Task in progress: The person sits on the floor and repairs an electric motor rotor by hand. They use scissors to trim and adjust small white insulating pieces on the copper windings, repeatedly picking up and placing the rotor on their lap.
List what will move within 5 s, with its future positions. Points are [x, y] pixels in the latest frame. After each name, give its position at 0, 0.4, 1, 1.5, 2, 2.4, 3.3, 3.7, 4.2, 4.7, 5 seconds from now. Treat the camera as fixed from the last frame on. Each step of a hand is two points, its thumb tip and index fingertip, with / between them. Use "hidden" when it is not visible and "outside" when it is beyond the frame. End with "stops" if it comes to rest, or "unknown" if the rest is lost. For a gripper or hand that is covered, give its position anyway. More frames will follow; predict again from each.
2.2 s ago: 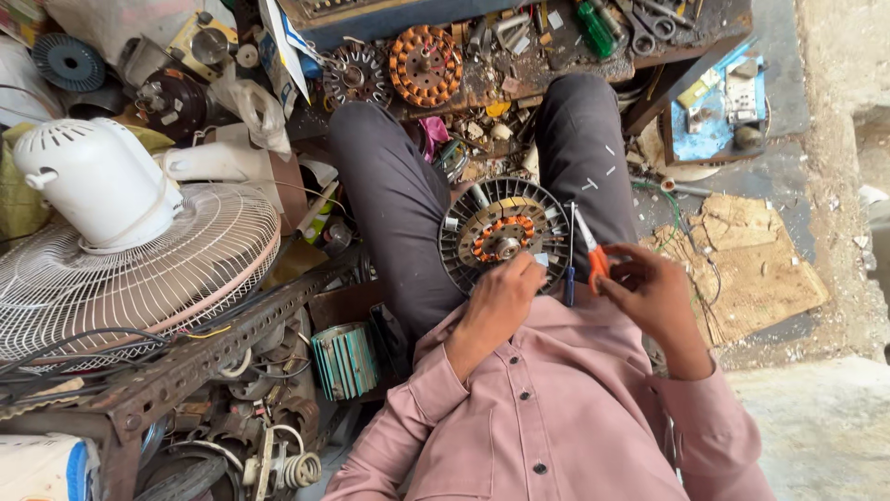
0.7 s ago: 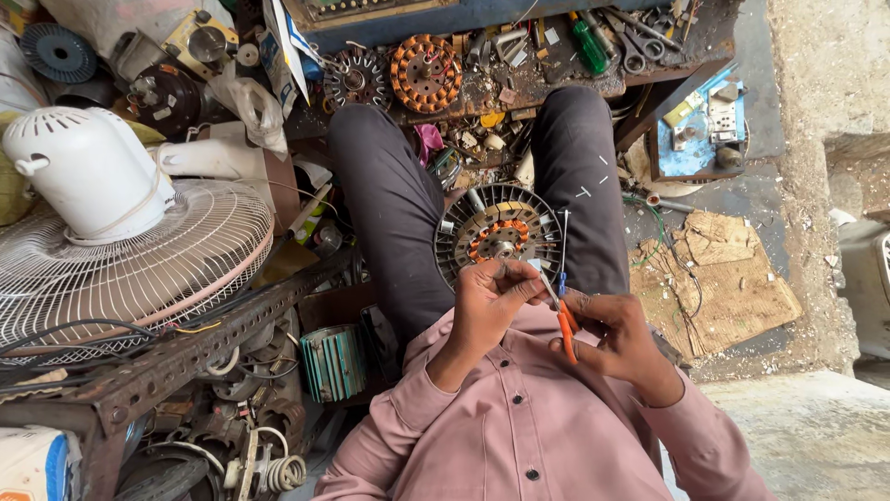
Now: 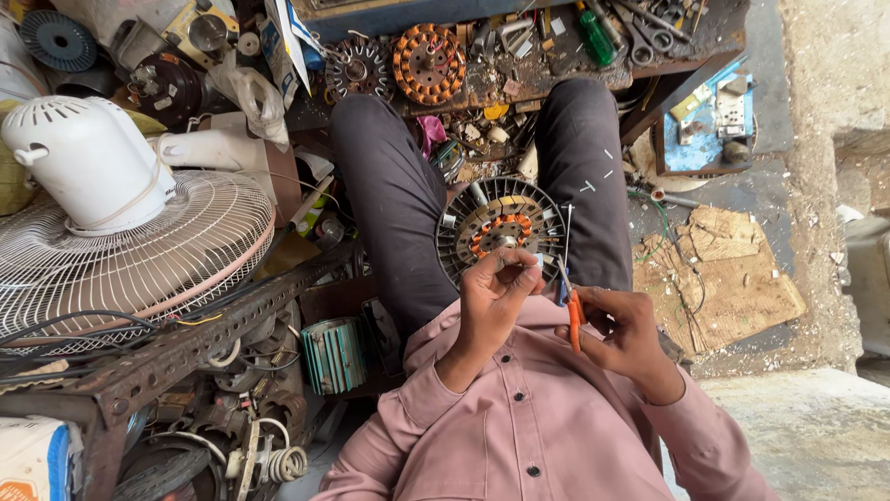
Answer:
orange-handled scissors: [572, 303] [562, 307] [564, 303] [576, 255] [568, 261] stops
copper-wound motor rotor with shaft: [502, 234] [502, 234] [502, 234] [502, 234] [502, 234] [502, 234] [502, 234] [502, 234] [502, 234] [509, 257] [518, 284]
small white insulating piece: [540, 263] [548, 274] [547, 272] [541, 280] [564, 300] [570, 302] [546, 296] [548, 300] [559, 302] [543, 288] [532, 279]
left hand: [535, 270]/[536, 261] [543, 275]/[542, 272] [541, 273]/[540, 268] [534, 285]/[528, 272] [557, 300]/[536, 273] [567, 304]/[537, 284] [550, 304]/[542, 293] [548, 293]/[542, 294] [558, 301]/[549, 298] [500, 265]/[490, 243] [509, 291]/[507, 274]
right hand: [560, 329]/[565, 295] [550, 336]/[555, 293] [561, 326]/[561, 298] [579, 272]/[592, 271] [582, 296]/[574, 294] [582, 304]/[573, 304] [562, 298]/[558, 295] [556, 301]/[556, 293] [563, 305]/[563, 299] [562, 274]/[560, 270] [550, 283]/[539, 271]

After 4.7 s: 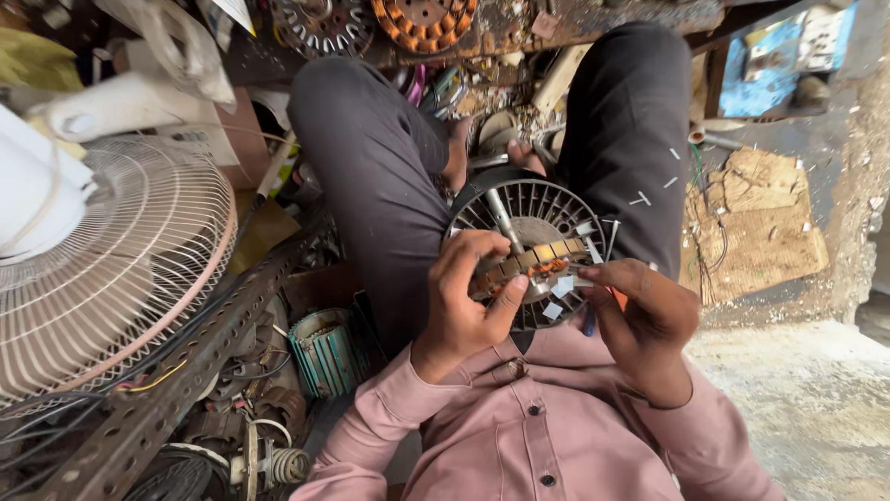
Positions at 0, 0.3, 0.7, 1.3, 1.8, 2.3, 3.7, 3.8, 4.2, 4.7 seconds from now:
copper-wound motor rotor with shaft: [531, 264] [538, 289] [542, 290] [550, 296] [547, 291] [546, 290] [544, 312] [545, 310] [538, 300] [530, 268]
small white insulating piece: [571, 307] [558, 295] [566, 307] [557, 322] hidden hidden hidden hidden hidden hidden
left hand: [520, 279]/[509, 253] [529, 304]/[527, 280] [547, 310]/[533, 272] [546, 323]/[543, 279] [535, 324]/[544, 278] [535, 317]/[544, 284] [555, 356]/[538, 327] [556, 357]/[539, 327] [553, 338]/[538, 306] [524, 274]/[509, 258]
right hand: [594, 282]/[592, 280] [580, 299]/[569, 289] [588, 307]/[583, 300] [588, 325]/[575, 311] [576, 324]/[571, 307] [568, 313]/[562, 302] [571, 364]/[573, 332] [569, 358]/[573, 327] [568, 332]/[562, 297] [581, 318]/[578, 297]

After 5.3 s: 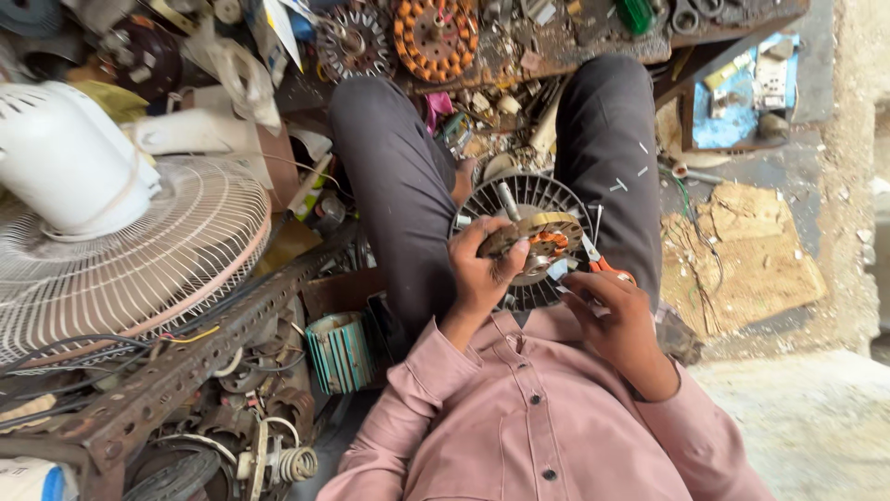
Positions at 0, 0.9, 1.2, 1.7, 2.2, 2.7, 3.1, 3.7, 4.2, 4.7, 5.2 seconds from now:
orange-handled scissors: [598, 262] [597, 262] [604, 269] [575, 325] [579, 325] [586, 323] [580, 325] [582, 326] [605, 258] [587, 249] [589, 251]
small white insulating piece: [563, 289] hidden hidden [559, 295] [561, 289] [566, 278] [561, 278] [563, 281] [555, 281] [564, 295] [585, 319]
left hand: [524, 243]/[510, 231] [514, 296]/[511, 291] [531, 289]/[531, 287] [550, 289]/[550, 287] [554, 291]/[555, 288] [556, 288]/[556, 274] [554, 283]/[548, 279] [560, 287]/[555, 286] [548, 288]/[544, 280] [557, 299]/[551, 286] [577, 320]/[547, 297]
right hand: [569, 299]/[569, 286] [600, 290]/[610, 256] [600, 299]/[607, 269] [561, 356]/[567, 315] [566, 360]/[568, 318] [571, 352]/[584, 328] [567, 354]/[577, 324] [568, 354]/[582, 334] [598, 281]/[612, 265] [593, 277]/[593, 265] [600, 322]/[593, 316]

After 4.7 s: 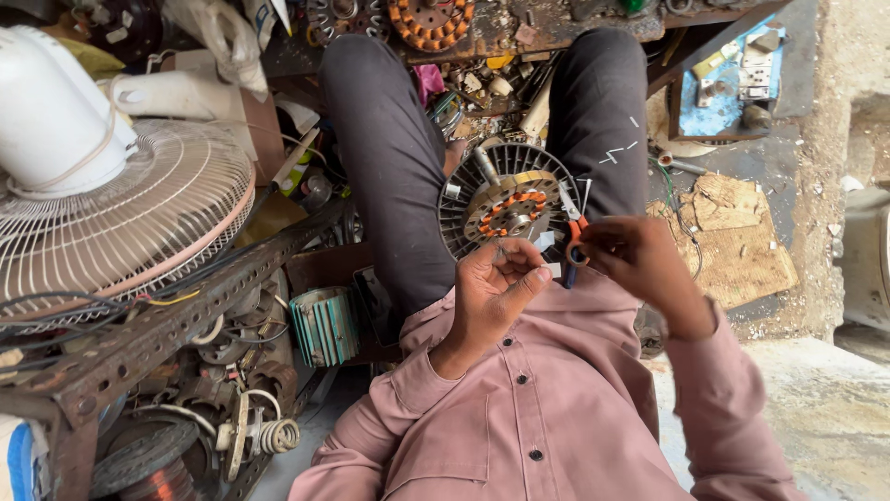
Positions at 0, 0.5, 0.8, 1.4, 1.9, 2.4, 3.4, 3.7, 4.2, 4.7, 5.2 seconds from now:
copper-wound motor rotor with shaft: [512, 207] [512, 207] [512, 207] [512, 207] [512, 207] [512, 207] [518, 223] [519, 228] [526, 227] [532, 227] [535, 225]
small white insulating piece: [552, 270] [571, 294] [571, 298] [555, 283] [555, 280] [557, 272] [559, 257] [549, 264] [549, 257] [539, 266] hidden
left hand: [545, 274]/[539, 261] [564, 294]/[536, 271] [566, 300]/[540, 282] [547, 282]/[528, 265] [553, 288]/[546, 279] [557, 286]/[547, 283] [515, 250]/[506, 230] [520, 257]/[512, 239] [535, 257]/[526, 230] [526, 265]/[530, 233] [534, 261]/[536, 229]
right hand: [580, 256]/[581, 245] [586, 298]/[579, 293] [584, 303]/[576, 299] [553, 297]/[561, 286] [562, 287]/[561, 277] [563, 292]/[563, 286] [570, 260]/[576, 254] [563, 270]/[564, 260] [563, 259]/[564, 252] [559, 269]/[547, 257] [563, 265]/[552, 249]

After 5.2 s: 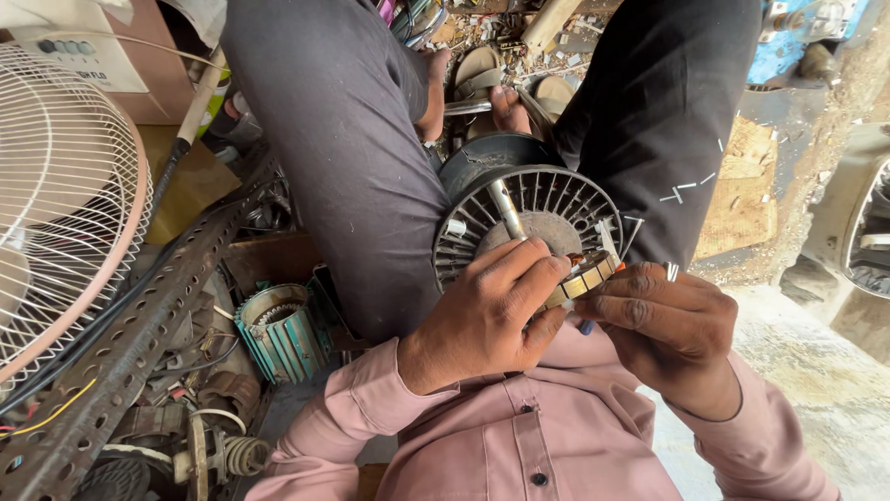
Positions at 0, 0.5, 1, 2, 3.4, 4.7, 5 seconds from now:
copper-wound motor rotor with shaft: [573, 280] [557, 277] [552, 271] [546, 280] [535, 249] [561, 298] [550, 283]
left hand: [557, 303]/[566, 267] [543, 295]/[541, 273] [538, 288]/[542, 267] [550, 304]/[535, 269] [543, 253]/[537, 226] [565, 334]/[547, 284] [551, 306]/[539, 264]
right hand: [591, 308]/[585, 299] [574, 293]/[579, 286] [570, 290]/[567, 283] [555, 303]/[563, 287] [542, 266]/[582, 269] [568, 314]/[602, 325] [557, 295]/[574, 301]

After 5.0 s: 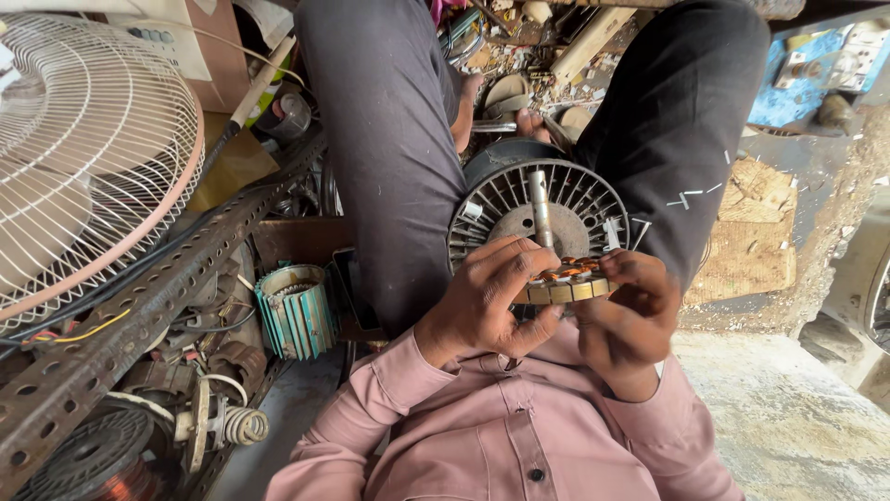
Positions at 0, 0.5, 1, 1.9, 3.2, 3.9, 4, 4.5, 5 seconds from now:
orange-handled scissors: [615, 241] [615, 241] [615, 241] [615, 241] [615, 241] [599, 303] [601, 302] [649, 343] hidden
copper-wound motor rotor with shaft: [562, 283] [563, 257] [553, 253] [576, 297] [574, 284] [545, 231] [542, 225] [534, 227] [547, 239]
blue-handled screwdriver: [641, 238] [641, 238] [603, 297] [762, 395] [699, 261] [627, 273] stops
left hand: [561, 304]/[552, 261] [571, 264]/[558, 230] [558, 265]/[538, 233] [564, 320]/[564, 298] [584, 315]/[559, 271] [505, 224]/[515, 176] [501, 218]/[512, 169] [474, 221]/[501, 181] [541, 253]/[537, 194]
right hand: [568, 298]/[583, 304] [660, 270]/[670, 251] [608, 322]/[585, 300] [785, 431]/[757, 379] [729, 274]/[737, 281] [580, 314]/[608, 280] [582, 312]/[609, 277] [543, 275]/[580, 221] [584, 255]/[600, 219]

